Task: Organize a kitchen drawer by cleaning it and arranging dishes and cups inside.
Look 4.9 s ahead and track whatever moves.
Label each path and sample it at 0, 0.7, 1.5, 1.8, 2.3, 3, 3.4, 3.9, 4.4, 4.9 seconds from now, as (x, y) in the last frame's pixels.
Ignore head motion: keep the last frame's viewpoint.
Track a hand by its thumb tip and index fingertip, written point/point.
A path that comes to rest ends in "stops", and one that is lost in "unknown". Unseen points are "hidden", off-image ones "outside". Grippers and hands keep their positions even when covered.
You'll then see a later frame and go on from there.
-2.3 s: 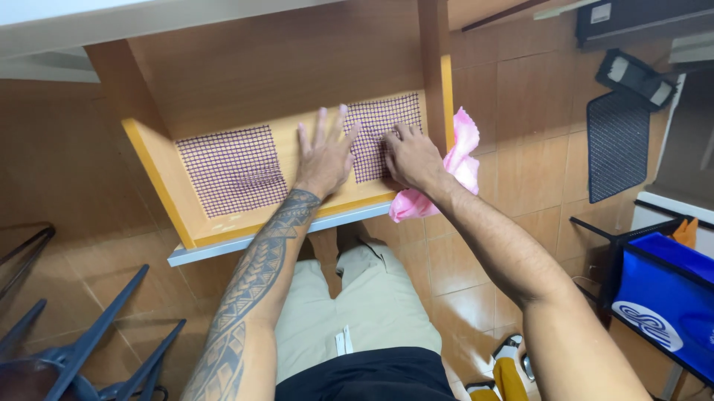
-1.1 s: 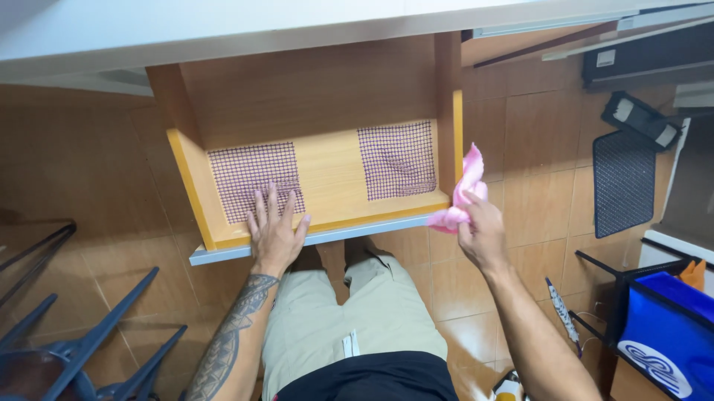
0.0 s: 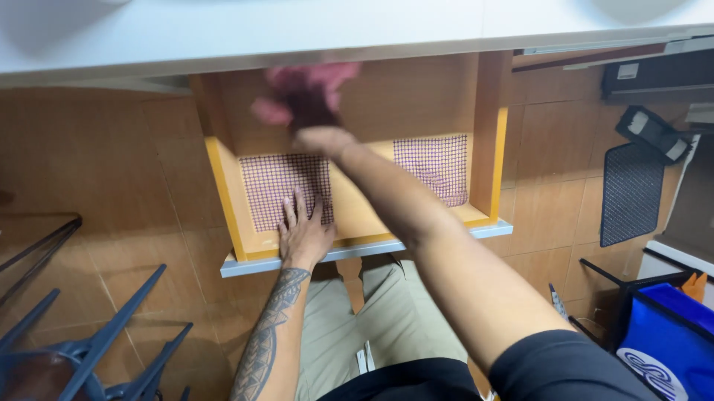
pink cleaning cloth: (306, 91) (408, 169) (540, 250) (581, 217) outside outside outside outside outside outside
left hand: (334, 225)/(318, 194) (343, 201)/(327, 174) (448, 249)/(453, 240) (567, 203)/(548, 175) outside/(697, 78) outside outside outside outside outside
right hand: (359, 102)/(360, 65) (437, 168)/(429, 148) (572, 258)/(560, 235) (622, 226)/(604, 194) outside outside outside outside outside outside

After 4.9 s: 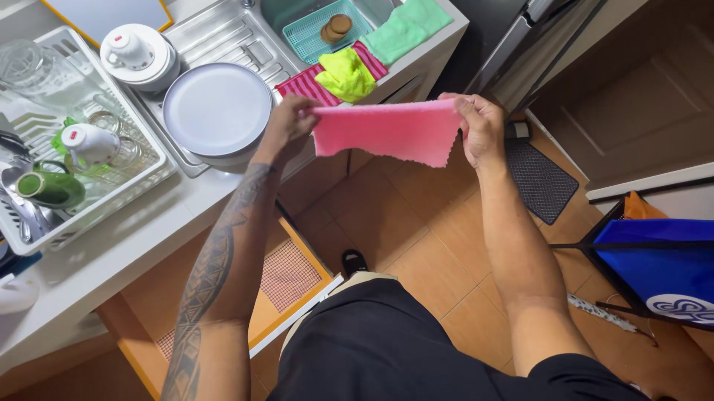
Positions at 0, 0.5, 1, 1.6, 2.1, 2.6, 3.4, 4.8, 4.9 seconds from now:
pink cleaning cloth: (387, 130) (329, 153) (336, 132) (327, 86) (332, 82) stops
stack of lavender-gray plates: (218, 109) (218, 109) (218, 109) (218, 109) (201, 82) (196, 82) (199, 82) (163, 86) (136, 129)
left hand: (316, 118)/(316, 105) (314, 155)/(324, 155) (273, 209)/(288, 210) (214, 184)/(213, 182) (202, 137)/(177, 135) (203, 137)/(177, 133) (203, 137)/(178, 134) (126, 166)/(169, 164) (94, 197)/(164, 181)
right hand: (457, 102)/(451, 100) (330, 163)/(330, 142) (337, 121)/(347, 105) (328, 85)/(326, 85) (250, 70)/(253, 63) (247, 69)/(252, 72) (251, 67)/(255, 66) (244, 80)/(235, 64) (228, 118)/(207, 103)

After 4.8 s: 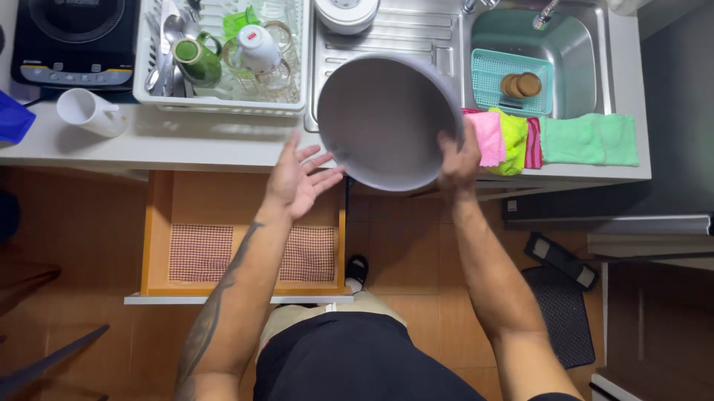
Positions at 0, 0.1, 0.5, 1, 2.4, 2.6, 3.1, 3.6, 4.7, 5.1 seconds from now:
stack of lavender-gray plates: (389, 121) (350, 156) (270, 239) (227, 271) (215, 215) (211, 215) (210, 215) (214, 214) (206, 214) (205, 212)
left hand: (290, 136)/(316, 147) (250, 150)/(306, 166) (211, 259)/(235, 236) (185, 301)/(203, 276) (205, 225)/(191, 228) (199, 224)/(181, 226) (197, 225)/(181, 224) (203, 222)/(187, 223) (201, 232)/(179, 231) (196, 232)/(180, 234)
right hand: (441, 139)/(443, 118) (409, 172)/(405, 150) (323, 263)/(301, 262) (276, 262)/(282, 235) (243, 202)/(250, 186) (243, 203)/(247, 186) (246, 204)/(249, 187) (250, 204)/(254, 186) (247, 213)/(249, 208) (245, 215)/(260, 197)

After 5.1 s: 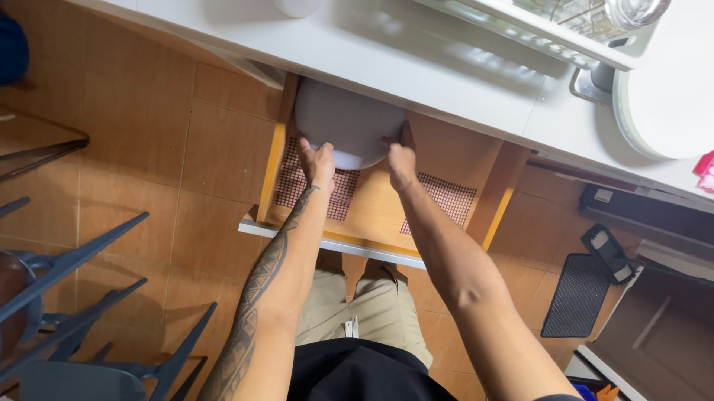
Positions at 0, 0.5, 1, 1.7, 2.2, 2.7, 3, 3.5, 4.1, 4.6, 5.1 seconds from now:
stack of lavender-gray plates: (348, 123) (368, 109) (368, 109) (368, 109) (368, 109) (368, 109) (368, 109) (368, 109) (368, 109) (368, 109) hidden
stack of glossy white plates: (672, 87) (672, 87) (672, 87) outside (702, 90) (573, 226) (521, 245) (509, 229) (466, 202) (407, 178) (360, 124)
left hand: (328, 144)/(300, 137) (345, 160)/(324, 148) (504, 194)/(503, 184) (483, 187)/(479, 176) (490, 177)/(482, 147) (519, 231)/(582, 200) (456, 254)/(511, 251) (460, 248)/(477, 234) (445, 214)/(441, 192) (372, 183)/(355, 166) (327, 121)/(295, 118)
right hand: (388, 139)/(406, 119) (493, 172)/(480, 169) outside/(699, 136) (700, 118)/(704, 110) (700, 156)/(705, 139) (603, 249)/(590, 218) (565, 249)/(546, 201) (549, 219)/(520, 202) (522, 177)/(482, 209) (451, 171)/(445, 162) (405, 110)/(408, 98)

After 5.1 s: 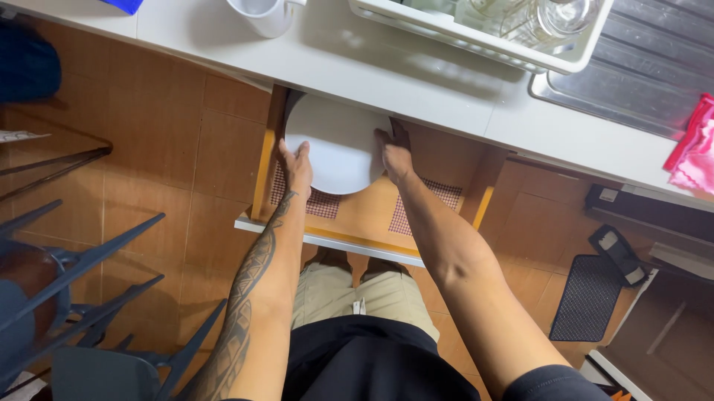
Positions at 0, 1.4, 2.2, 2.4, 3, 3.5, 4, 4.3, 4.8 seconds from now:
stack of glossy white plates: (336, 145) (331, 122) (348, 130) stops
small white teacup: outside outside outside outside outside outside outside outside (469, 123)
left hand: (306, 143)/(281, 140) (308, 137)/(306, 142) (446, 142)/(444, 166) (517, 132)/(510, 135) outside outside outside outside (548, 119)/(538, 100)
right hand: (378, 131)/(383, 119) (370, 116)/(384, 107) (531, 164)/(514, 179) (560, 170)/(553, 168) (700, 48)/(705, 40) outside outside outside outside

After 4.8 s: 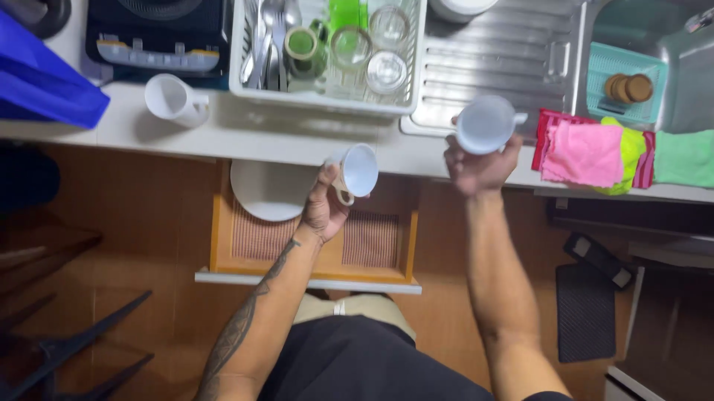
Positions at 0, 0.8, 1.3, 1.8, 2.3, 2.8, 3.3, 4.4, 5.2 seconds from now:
small white teacup: (355, 172) (344, 229) (334, 254) (333, 259) (328, 260) (331, 261) (330, 260) (352, 180) (344, 184)
small white teacup: (486, 124) (382, 235) (376, 248) (374, 229) (372, 229) (381, 187) (388, 187) stops
left hand: (329, 167)/(343, 154) (332, 235)/(335, 225) (329, 256)/(331, 248) (329, 260)/(327, 252) (326, 262)/(323, 255) (327, 263)/(323, 254) (330, 263)/(324, 252) (369, 189)/(346, 174) (361, 186)/(352, 179)
right hand: (513, 127)/(469, 107) (412, 231)/(383, 215) (375, 249)/(383, 234) (370, 234)/(383, 215) (369, 235)/(380, 215) (378, 195)/(390, 174) (374, 210)/(380, 185) (376, 224)/(382, 231) (374, 226)/(383, 209)

